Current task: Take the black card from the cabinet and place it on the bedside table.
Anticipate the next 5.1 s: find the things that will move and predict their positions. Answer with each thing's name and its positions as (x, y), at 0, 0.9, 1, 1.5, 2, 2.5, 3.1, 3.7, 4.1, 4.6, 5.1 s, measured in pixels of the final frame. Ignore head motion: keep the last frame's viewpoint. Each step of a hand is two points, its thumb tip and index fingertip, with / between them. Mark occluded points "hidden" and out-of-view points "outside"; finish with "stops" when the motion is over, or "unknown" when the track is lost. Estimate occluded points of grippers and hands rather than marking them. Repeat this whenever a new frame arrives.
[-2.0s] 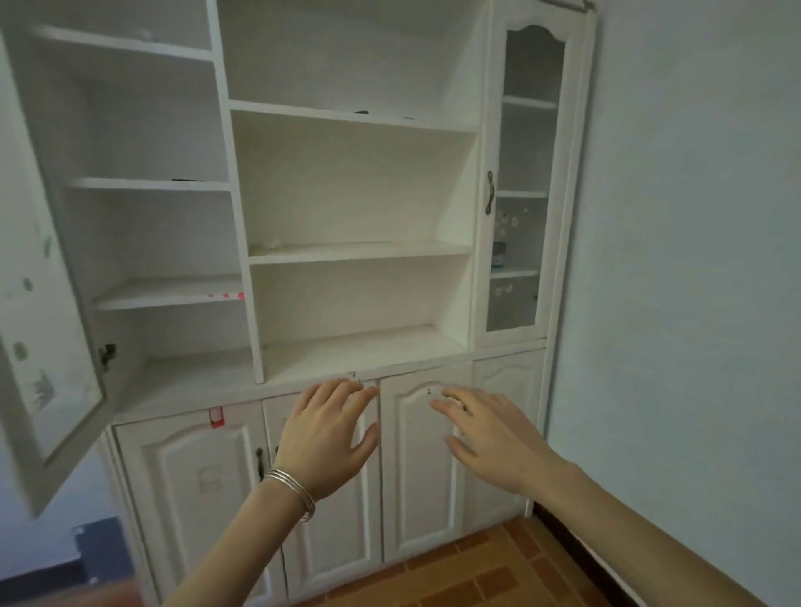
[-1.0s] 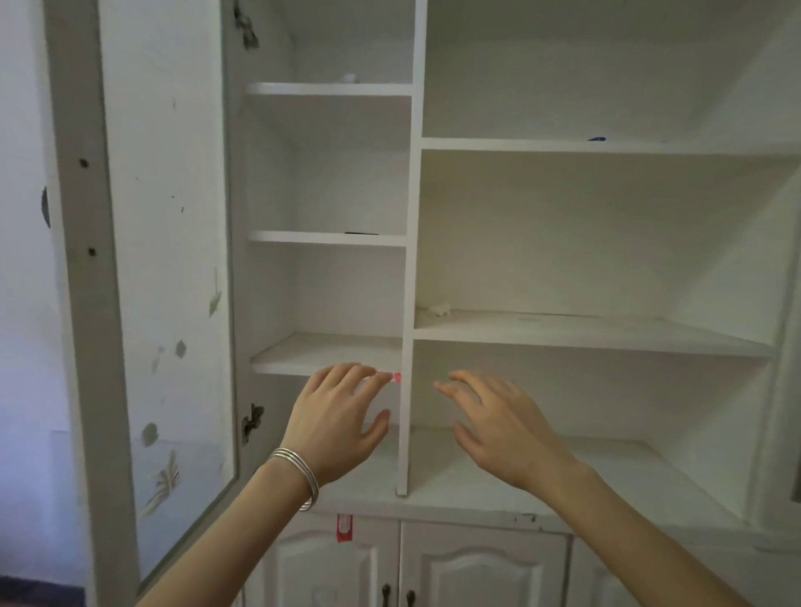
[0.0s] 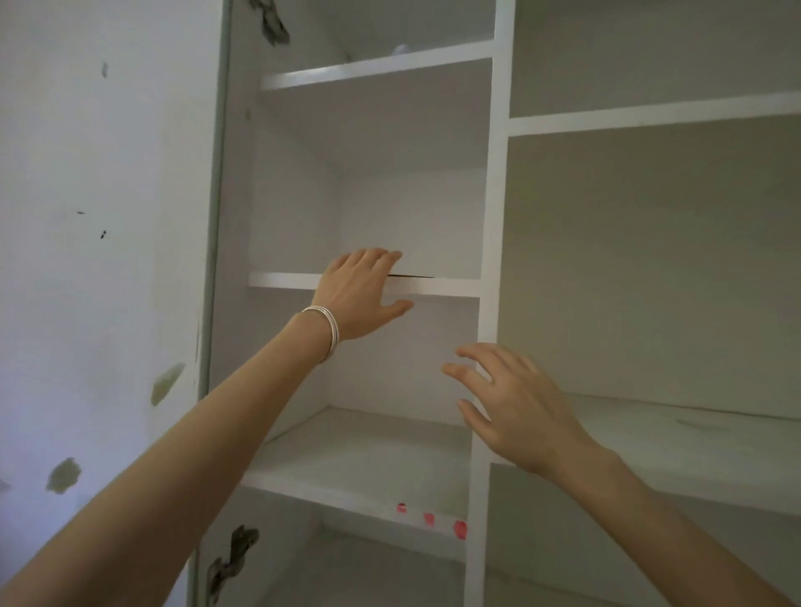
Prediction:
black card with gold lettering: (407, 275) (376, 276) (363, 294) outside hidden hidden hidden hidden hidden hidden hidden
left hand: (408, 298)/(396, 251) (358, 277)/(363, 274) (344, 298)/(351, 297) outside unknown
right hand: (467, 400)/(453, 372) (448, 373)/(436, 350) (450, 383)/(438, 359) outside unknown

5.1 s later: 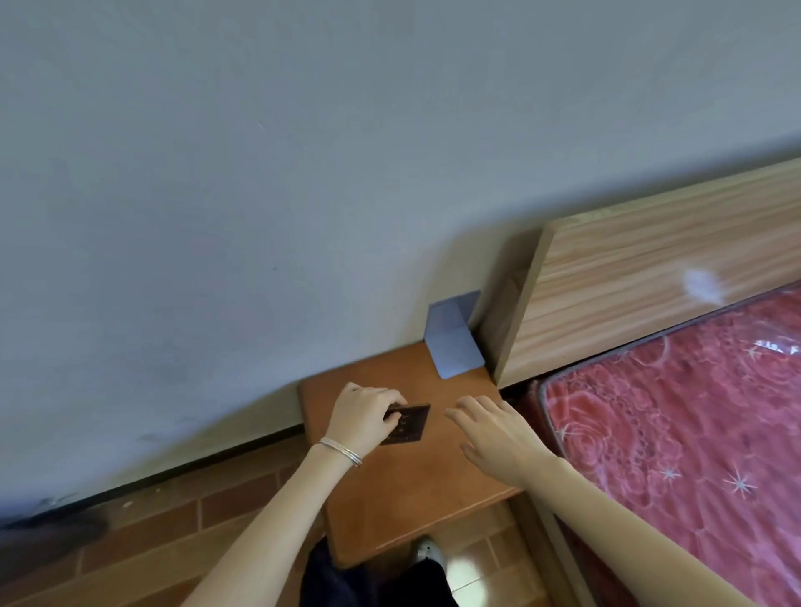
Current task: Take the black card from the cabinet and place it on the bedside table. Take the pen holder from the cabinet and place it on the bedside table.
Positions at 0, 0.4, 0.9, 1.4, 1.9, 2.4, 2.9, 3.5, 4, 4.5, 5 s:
black card with gold lettering: (405, 424) (406, 407) (405, 401) (413, 362) (413, 358) (417, 360) (417, 360) hidden hidden hidden hidden
left hand: (399, 406)/(407, 399) (404, 391)/(407, 386) (381, 419)/(379, 397) (382, 415)/(378, 395) (382, 415)/(378, 397) (406, 405)/(419, 371) outside unknown
right hand: (465, 447)/(449, 410) (447, 424)/(439, 399) (408, 445)/(406, 421) (420, 389)/(424, 381) (422, 385)/(420, 365) (446, 413)/(455, 382) outside unknown

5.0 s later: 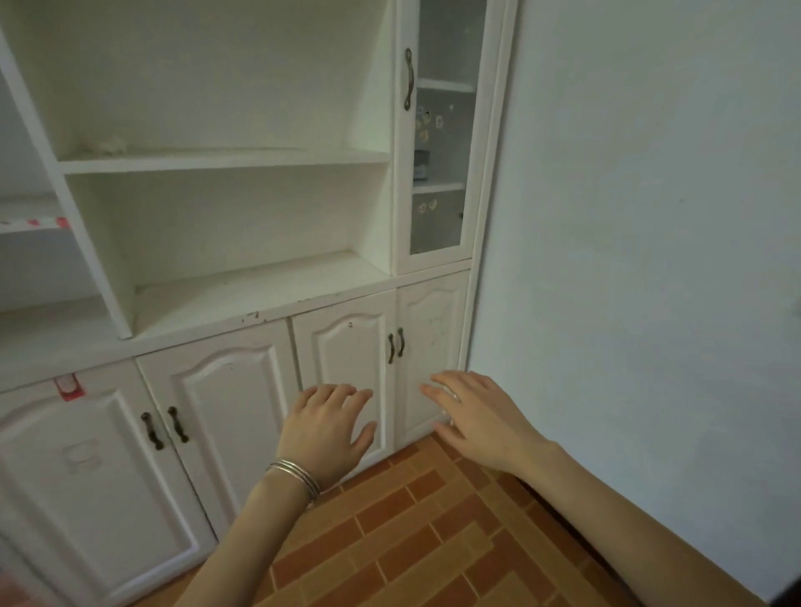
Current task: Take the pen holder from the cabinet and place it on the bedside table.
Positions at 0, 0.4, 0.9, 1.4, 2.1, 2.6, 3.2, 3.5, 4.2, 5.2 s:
white-framed glass cabinet door with stickers: (442, 100) (442, 100) (442, 100) (442, 100) (439, 86) (443, 85) (469, 87) (489, 88) (548, 96) (545, 110)
left hand: (372, 421)/(363, 404) (424, 289)/(413, 282) (405, 219)/(399, 214) (382, 178)/(380, 166) (388, 171)/(384, 156) (386, 174)/(383, 155) (424, 160)/(426, 142) (431, 166)/(435, 150) (501, 179)/(500, 164) (437, 183)/(434, 168)
right hand: (435, 419)/(423, 384) (464, 300)/(454, 276) (444, 222)/(437, 203) (421, 160)/(416, 144) (413, 107)/(404, 97) (417, 106)/(412, 97) (456, 111)/(460, 98) (489, 109)/(495, 97) (566, 153)/(562, 140) (488, 164)/(484, 153)

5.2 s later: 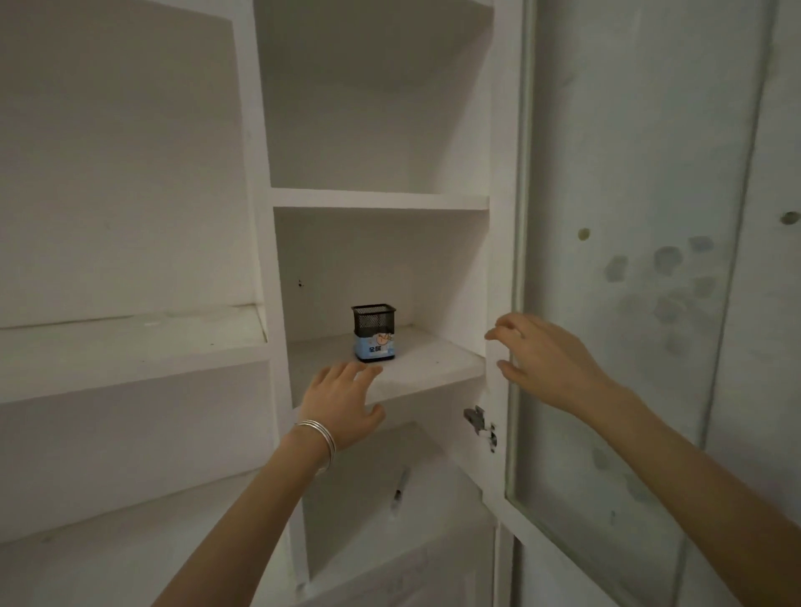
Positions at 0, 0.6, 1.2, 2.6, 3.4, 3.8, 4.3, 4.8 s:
left hand: (383, 401)/(381, 360) (378, 353)/(350, 324) (384, 353)/(354, 324) unknown
right hand: (502, 359)/(491, 334) (415, 307)/(406, 288) (388, 315)/(386, 313) unknown

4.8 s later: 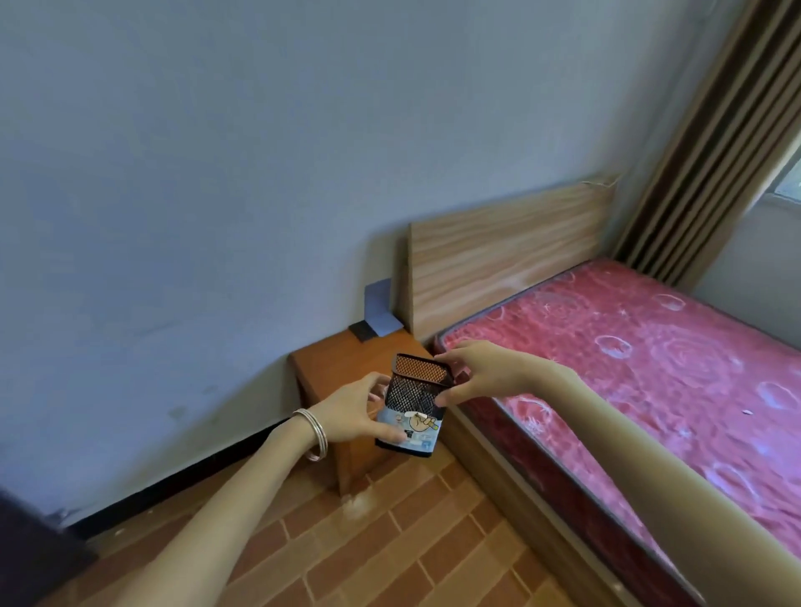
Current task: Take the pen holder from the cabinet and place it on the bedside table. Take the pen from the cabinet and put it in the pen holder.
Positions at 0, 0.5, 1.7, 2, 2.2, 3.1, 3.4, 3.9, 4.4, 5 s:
black mesh pen holder with blue label: (414, 404) (352, 319) (355, 331) (352, 330) (348, 328) (343, 321) (342, 319) (343, 318) (343, 318) hidden
left hand: (406, 435)/(396, 380) (350, 341)/(343, 316) (359, 346)/(347, 341) (357, 340)/(343, 339) (353, 341)/(337, 334) (349, 363)/(333, 357) (348, 363)/(333, 359) (354, 348)/(352, 337) (442, 298)/(456, 295) outside
right hand: (433, 395)/(428, 358) (360, 309)/(359, 289) (362, 331)/(355, 315) (361, 331)/(352, 316) (362, 330)/(354, 314) (354, 329)/(348, 327) (350, 327)/(343, 320) (405, 343)/(403, 321) (467, 333)/(488, 317) outside

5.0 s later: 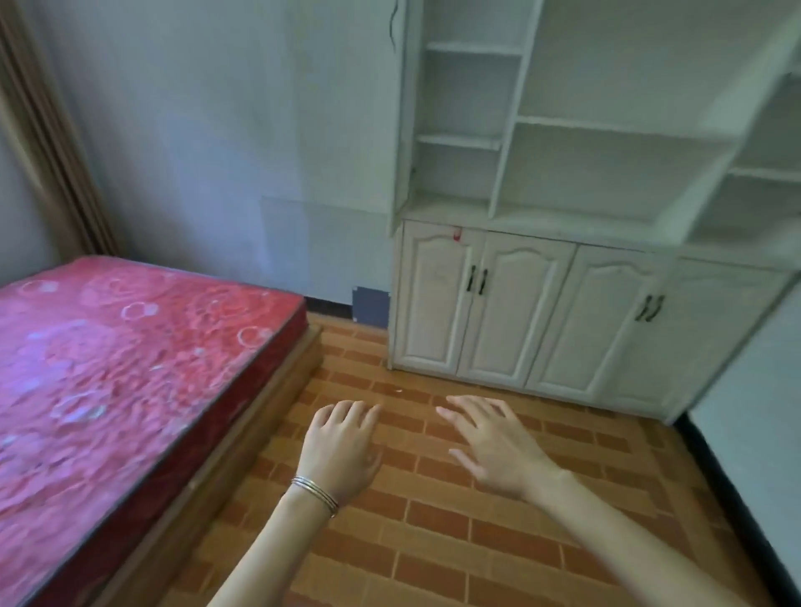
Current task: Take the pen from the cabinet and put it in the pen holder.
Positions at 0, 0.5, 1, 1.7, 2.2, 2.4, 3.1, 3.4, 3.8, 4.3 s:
left hand: (377, 465)/(375, 422) (658, 352)/(651, 326) (707, 288)/(708, 267) (763, 246)/(759, 236) (783, 241)/(774, 235) (767, 239)/(761, 234) (732, 240)/(729, 235) (716, 258)/(717, 245) (713, 254)/(710, 244) (713, 249)/(704, 244)
right hand: (449, 450)/(439, 409) (733, 358)/(720, 340) (779, 303)/(773, 283) outside outside outside (760, 238)/(751, 232) (747, 238)/(736, 233) (733, 249)/(724, 246) (720, 235)/(715, 232)

